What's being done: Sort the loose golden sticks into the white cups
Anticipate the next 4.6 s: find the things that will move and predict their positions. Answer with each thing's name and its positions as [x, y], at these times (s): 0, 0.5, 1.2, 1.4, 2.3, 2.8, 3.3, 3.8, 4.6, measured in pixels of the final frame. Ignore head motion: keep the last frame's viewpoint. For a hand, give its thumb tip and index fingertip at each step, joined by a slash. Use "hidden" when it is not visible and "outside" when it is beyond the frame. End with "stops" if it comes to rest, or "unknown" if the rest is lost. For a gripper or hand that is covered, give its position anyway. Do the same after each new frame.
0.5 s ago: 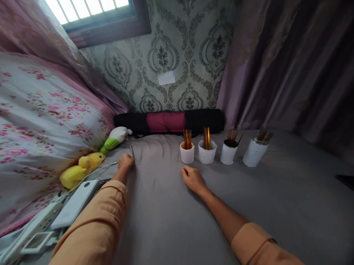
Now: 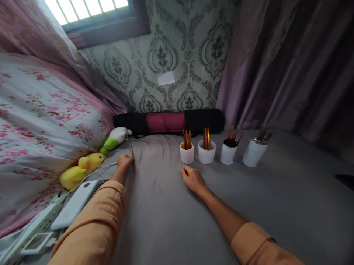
thin golden stick: [132, 152] [134, 153] [138, 153] [140, 154] [153, 159] [157, 162] [164, 157] [172, 153] [182, 165]
left hand: [133, 160]/[132, 160] [136, 155]/[136, 155] [143, 155]/[143, 153] [144, 157]/[145, 153] [159, 163]/[160, 161] [167, 167]/[167, 165] [172, 172]/[174, 168] [174, 175]/[177, 170] [173, 179]/[179, 172]
right hand: [182, 169]/[182, 175] [182, 169]/[182, 174] [182, 169]/[182, 174] [182, 170]/[182, 175] [182, 169]/[181, 174] [181, 168]/[181, 173] [182, 167]/[180, 170] [182, 166]/[180, 167] [183, 167]/[180, 165]

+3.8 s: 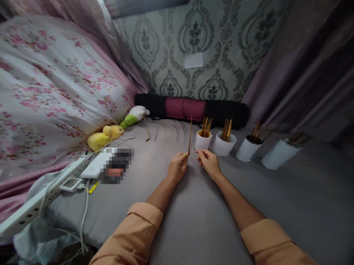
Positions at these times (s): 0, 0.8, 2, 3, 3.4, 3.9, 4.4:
thin golden stick: [190, 137] [199, 151] [205, 151] [204, 152] [204, 150] [206, 152] [208, 153]
left hand: [189, 158]/[193, 154] [187, 162]/[194, 157] [191, 162]/[195, 160] [194, 164]/[197, 162] stops
right hand: [199, 151]/[195, 153] [200, 153]/[196, 150] [201, 152]/[199, 152] [203, 153]/[201, 153] [202, 153]/[199, 152] [214, 141]/[210, 142] [223, 135]/[220, 139]

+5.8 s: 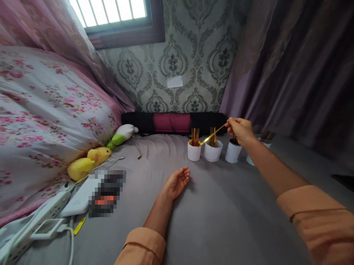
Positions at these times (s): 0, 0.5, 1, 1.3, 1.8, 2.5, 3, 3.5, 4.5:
thin golden stick: [213, 133] [208, 129] [203, 132] [201, 136] [199, 138] [198, 138] [198, 139] [198, 139] [200, 136]
right hand: [228, 116]/[227, 122] [219, 110]/[217, 115] [208, 118]/[207, 121] [205, 122]/[203, 125] [201, 127]/[200, 130] [200, 131]/[199, 133] [199, 134]/[198, 135] [200, 134]/[199, 136] [205, 131]/[203, 134]

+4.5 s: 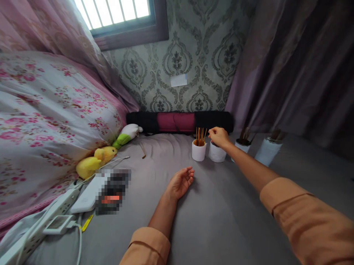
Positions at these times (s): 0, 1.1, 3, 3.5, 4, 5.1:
left hand: [188, 170]/[191, 168] [188, 169]/[190, 168] [158, 156]/[157, 155] [144, 157]/[143, 156] unknown
right hand: [210, 131]/[208, 134] [198, 148]/[196, 153] [194, 161]/[193, 167] stops

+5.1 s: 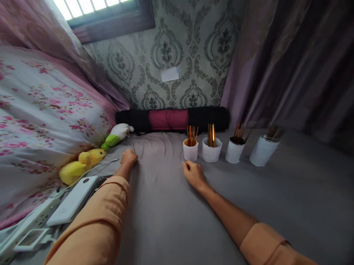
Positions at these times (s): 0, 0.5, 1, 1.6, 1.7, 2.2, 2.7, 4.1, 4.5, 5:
thin golden stick: hidden [134, 150] [136, 150] [144, 153] [146, 154] [153, 158] [164, 160] [173, 155] [181, 157] [186, 162]
left hand: [135, 158]/[135, 156] [135, 157]/[134, 156] [139, 153]/[139, 152] [149, 154]/[148, 153] [151, 155]/[150, 154] [159, 161]/[160, 160] [172, 165]/[173, 163] [177, 175]/[180, 171] [178, 178]/[183, 173] [181, 181]/[185, 177]
right hand: [184, 163]/[183, 169] [184, 164]/[184, 169] [184, 163]/[184, 170] [185, 164]/[183, 170] [184, 164]/[183, 170] [184, 163]/[184, 169] [185, 162]/[183, 168] [184, 165]/[181, 166] [186, 161]/[182, 159] [186, 159]/[183, 159]

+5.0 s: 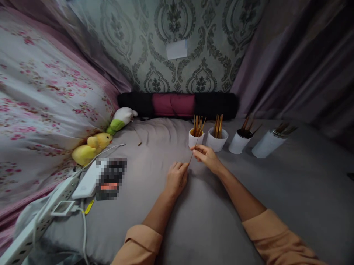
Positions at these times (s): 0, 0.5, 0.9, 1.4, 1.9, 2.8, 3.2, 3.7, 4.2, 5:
thin golden stick: [192, 153] [193, 154] [193, 155] [195, 154] [196, 155] [200, 153] [199, 152] [208, 136] [213, 118] [202, 125]
right hand: [193, 151]/[190, 150] [193, 150]/[192, 153] [193, 150]/[192, 153] [196, 149]/[193, 151] [201, 145]/[198, 146] [215, 135]/[210, 138] [215, 134]/[211, 138] [228, 116]/[225, 120] [231, 96]/[227, 101] [206, 112]/[204, 115]

